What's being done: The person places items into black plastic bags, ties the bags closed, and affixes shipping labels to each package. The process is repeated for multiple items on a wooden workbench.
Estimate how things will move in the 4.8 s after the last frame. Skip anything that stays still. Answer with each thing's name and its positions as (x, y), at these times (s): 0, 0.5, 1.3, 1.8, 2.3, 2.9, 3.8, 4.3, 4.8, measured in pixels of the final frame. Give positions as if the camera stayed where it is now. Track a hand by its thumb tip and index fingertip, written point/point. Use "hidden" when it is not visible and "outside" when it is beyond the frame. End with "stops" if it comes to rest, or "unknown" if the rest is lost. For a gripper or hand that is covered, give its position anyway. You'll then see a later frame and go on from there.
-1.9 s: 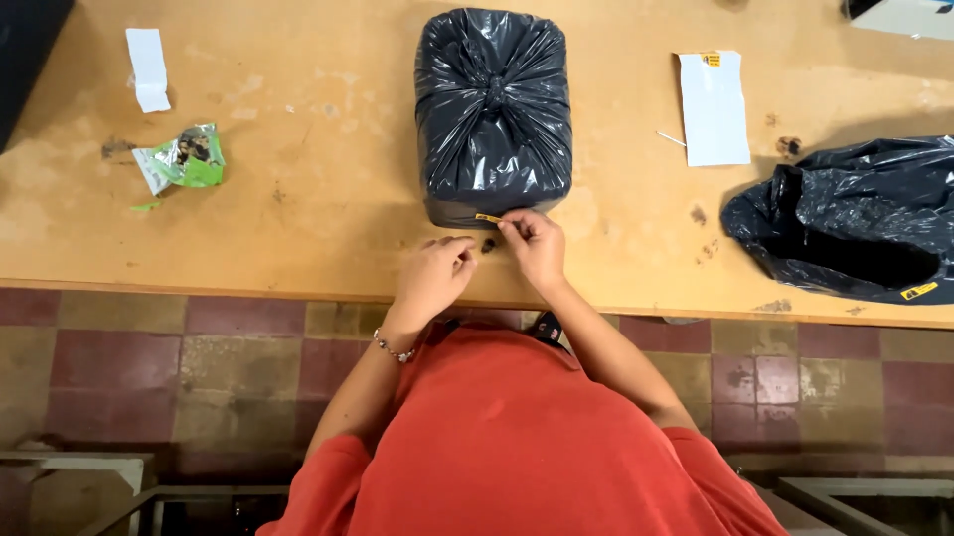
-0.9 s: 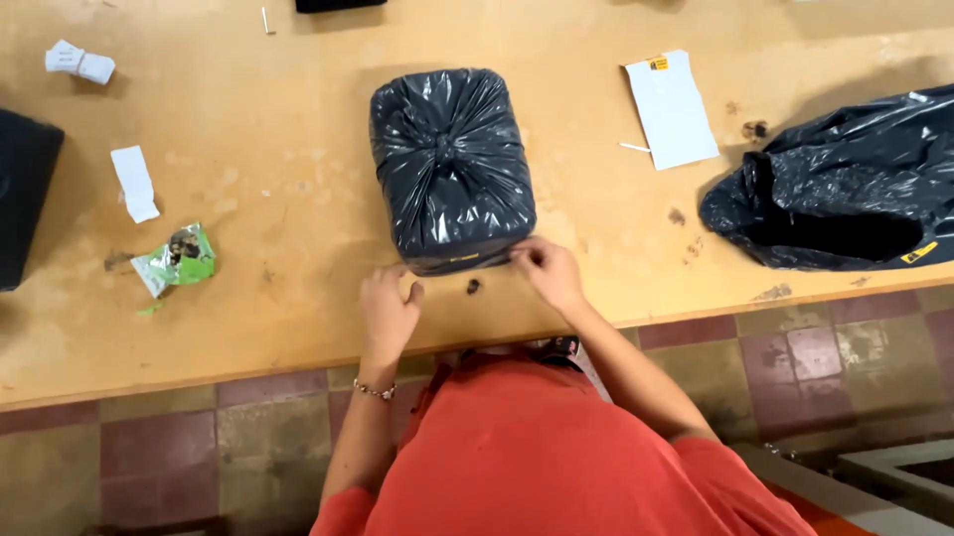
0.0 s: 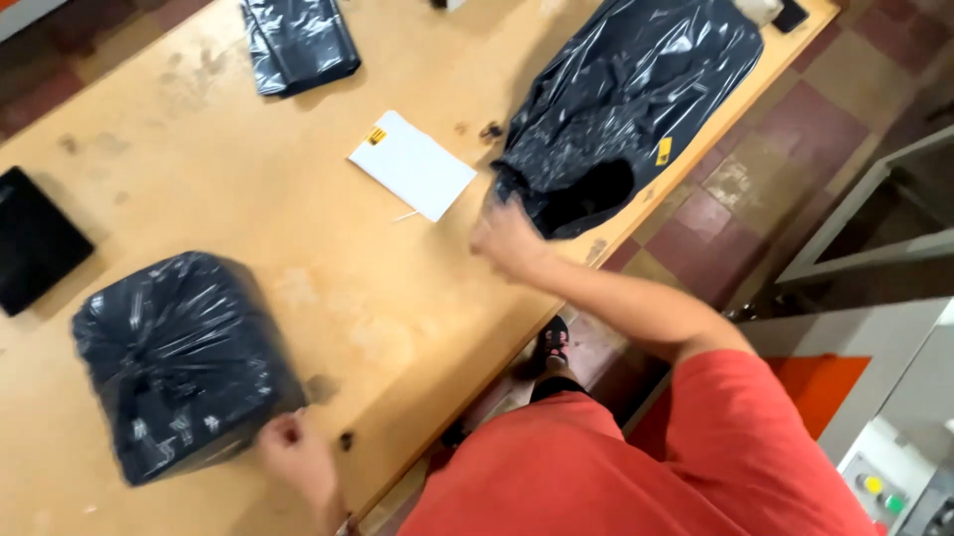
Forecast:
loose black plastic bag with contents: (626, 112) (612, 109) (657, 72) (490, 226) (440, 301) (403, 304) (389, 291) (403, 275) (391, 264)
small yellow sticker: (663, 150) (669, 159) (659, 212) (641, 316) hidden hidden hidden hidden hidden
left hand: (303, 415)/(291, 417) (534, 188)/(518, 203) (545, 108)/(554, 123) (256, 80)/(283, 143) outside (438, 495)/(413, 436) (295, 407)/(311, 434) (316, 424)/(327, 425) (467, 421)/(396, 320)
right hand: (480, 265)/(477, 242) (690, 65)/(678, 68) outside outside (547, 163)/(535, 158) (405, 377)/(388, 367) (427, 219)/(444, 227) (436, 217)/(459, 222) (483, 340)/(457, 311)

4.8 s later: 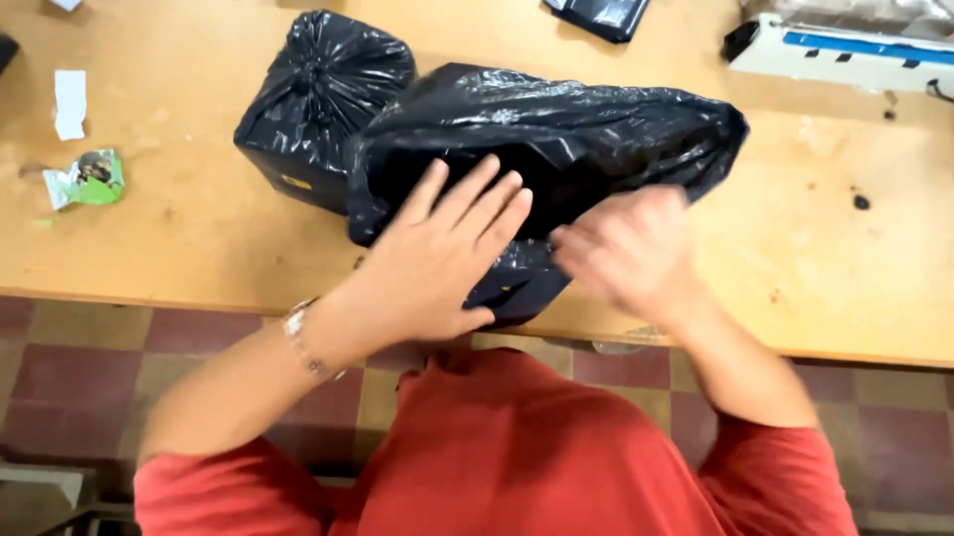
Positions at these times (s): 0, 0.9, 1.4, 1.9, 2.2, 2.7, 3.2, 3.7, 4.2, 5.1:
loose black plastic bag with contents: (514, 186) (482, 206) (479, 208) (473, 212) (474, 211) (476, 212) (473, 216) (474, 221) stops
small yellow sticker: hidden (472, 265) (462, 257) (463, 260) (463, 263) (470, 273) (496, 270) (574, 282) (465, 338) (498, 398)
left hand: (476, 312)/(514, 191) (462, 251)/(459, 245) (455, 265)/(462, 247) (459, 264)/(462, 246) (454, 270)/(457, 251) (451, 273)/(455, 256) (453, 275)/(458, 256) (456, 275)/(453, 248) (462, 354)/(453, 346) (494, 403)/(483, 403)
right hand: (556, 259)/(557, 226) (470, 288)/(474, 274) (448, 273)/(458, 269) (455, 272)/(457, 275) (459, 274)/(462, 276) (473, 276)/(473, 272) (510, 272)/(508, 270) (583, 292)/(582, 297) (467, 357)/(476, 343) (503, 387)/(506, 386)

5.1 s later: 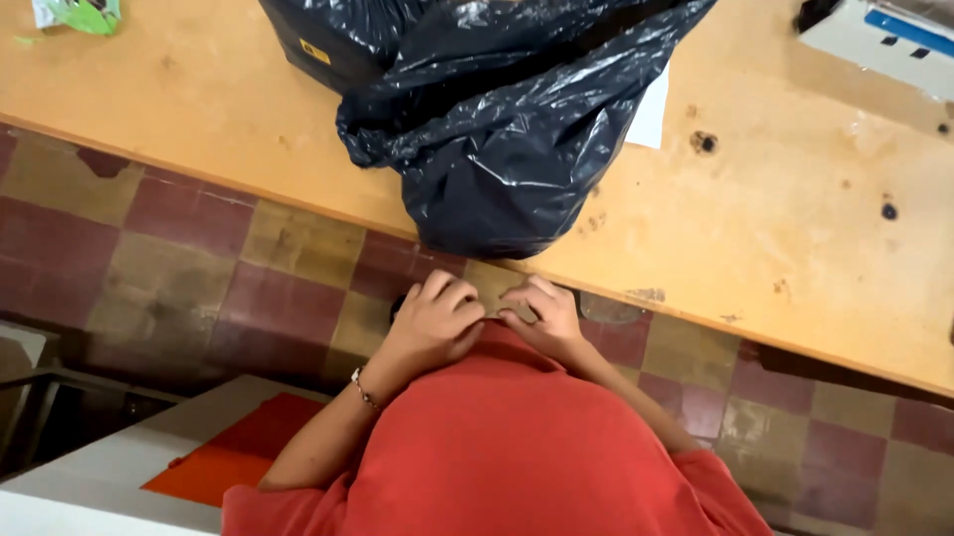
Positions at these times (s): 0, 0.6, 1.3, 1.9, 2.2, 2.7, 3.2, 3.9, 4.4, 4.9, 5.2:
loose black plastic bag with contents: (507, 127) (507, 127) (507, 127) (507, 127) (507, 127) (506, 130) (520, 63) (556, 106) (529, 138) (500, 141) (501, 162)
small yellow sticker: (490, 317) (479, 254) (486, 244) (488, 245) (488, 245) (481, 239) hidden hidden hidden hidden hidden
left hand: (487, 319)/(475, 317) (451, 281)/(440, 266) (473, 274)/(472, 247) (462, 271)/(467, 248) (448, 223)/(435, 191) (394, 101)/(388, 102) outside (535, 44)/(548, 27) (521, 144)/(523, 91) (507, 149)/(500, 112) (492, 167)/(492, 127)
right hand: (498, 307)/(503, 305) (495, 259)/(496, 257) (497, 250)/(498, 247) (492, 273)/(489, 250) (519, 238)/(527, 197) (636, 164)/(653, 148) (765, 69)/(832, 48) outside (554, 131)/(552, 75) (539, 154)/(523, 111) (521, 170)/(510, 130)

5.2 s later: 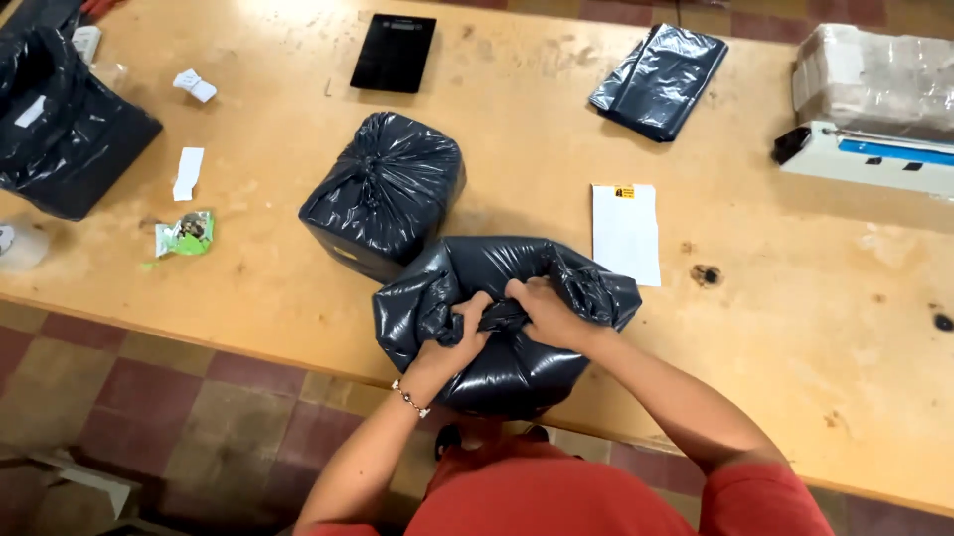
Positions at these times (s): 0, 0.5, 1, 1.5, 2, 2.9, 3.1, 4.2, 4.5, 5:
loose black plastic bag with contents: (501, 323) (496, 327) (487, 327) (501, 321) (504, 319) (486, 307) (495, 304) (493, 324) (490, 323) (486, 329)
thin white stick tool: hidden hidden hidden hidden hidden (606, 245) (606, 245) (643, 347) (652, 374) (568, 267)
left hand: (494, 329)/(490, 295) (470, 322)/(476, 309) (502, 365)/(496, 291) (487, 317)/(482, 321) (459, 304)/(431, 296) (493, 330)/(495, 309) (493, 322)/(496, 311) (485, 327)/(488, 323) stops
right hand: (523, 326)/(507, 294) (517, 338)/(507, 308) (513, 334)/(518, 326) (507, 345)/(490, 290) (523, 314)/(520, 294) (505, 317)/(510, 327) (513, 316)/(509, 306) (624, 358)/(631, 356) (642, 372)/(639, 353) (601, 268)/(590, 259)

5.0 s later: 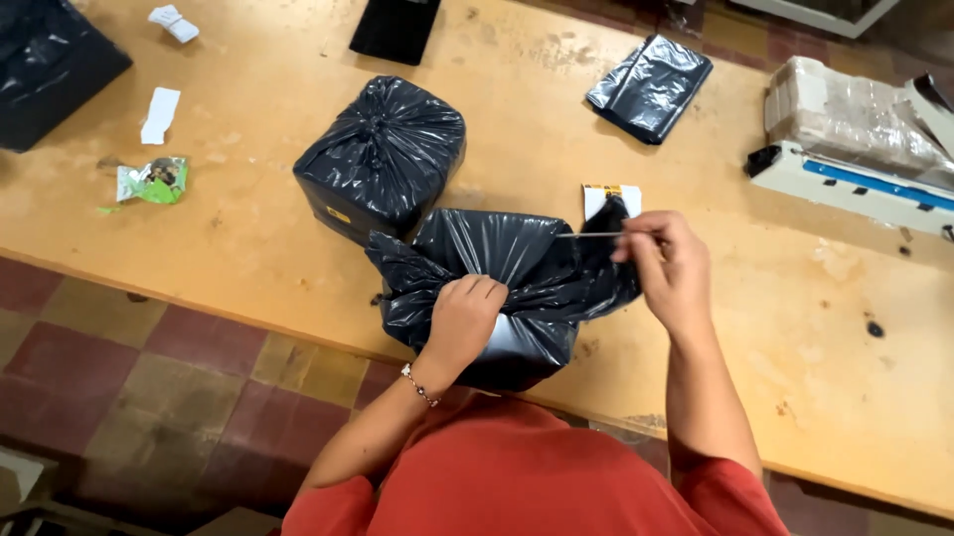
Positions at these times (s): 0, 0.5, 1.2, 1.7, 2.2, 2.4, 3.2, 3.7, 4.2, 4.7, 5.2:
thin white stick tool: (590, 235) (516, 246) (509, 248) (511, 274) (513, 311) (514, 331) hidden hidden hidden (583, 239) (583, 239)
left hand: (495, 295)/(500, 292) (501, 295)/(506, 285) (492, 301)/(502, 285) (490, 296)/(499, 281) (506, 284)/(497, 284) (506, 287)/(493, 287) (496, 290)/(486, 274) (503, 305)/(486, 287) (511, 296)/(482, 286) (471, 302)/(452, 290) (462, 289)/(440, 288)
right hand: (629, 234)/(620, 225) (527, 225)/(522, 218) (511, 231)/(514, 218) (555, 246)/(574, 249) (519, 329)/(529, 331) (543, 361)/(545, 358) (601, 244)/(608, 253) (560, 313)/(573, 238) (555, 300)/(556, 239) (531, 301)/(531, 289) (532, 287)/(545, 295)

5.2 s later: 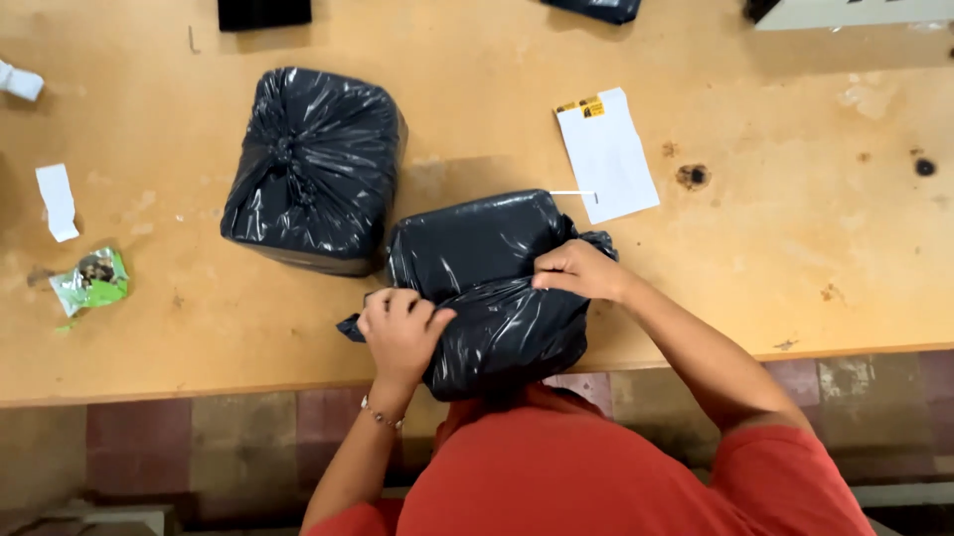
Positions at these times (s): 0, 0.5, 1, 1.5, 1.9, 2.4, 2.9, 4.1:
loose black plastic bag with contents: (486, 292) (485, 298) (485, 296) (481, 294) (491, 288) (489, 297) (489, 294) (498, 313)
left hand: (454, 312)/(430, 314) (464, 325)/(456, 298) (461, 314)/(440, 313) (454, 313)/(420, 315) (451, 307)/(420, 307) (443, 301)/(403, 317) (456, 327)/(439, 336) (494, 331)/(485, 317)
right hand: (528, 280)/(544, 282) (530, 303)/(526, 283) (532, 291)/(542, 282) (531, 286)/(552, 273) (540, 262)/(579, 237) (536, 286)/(587, 312) (541, 238)/(518, 247) (498, 303)/(512, 305)

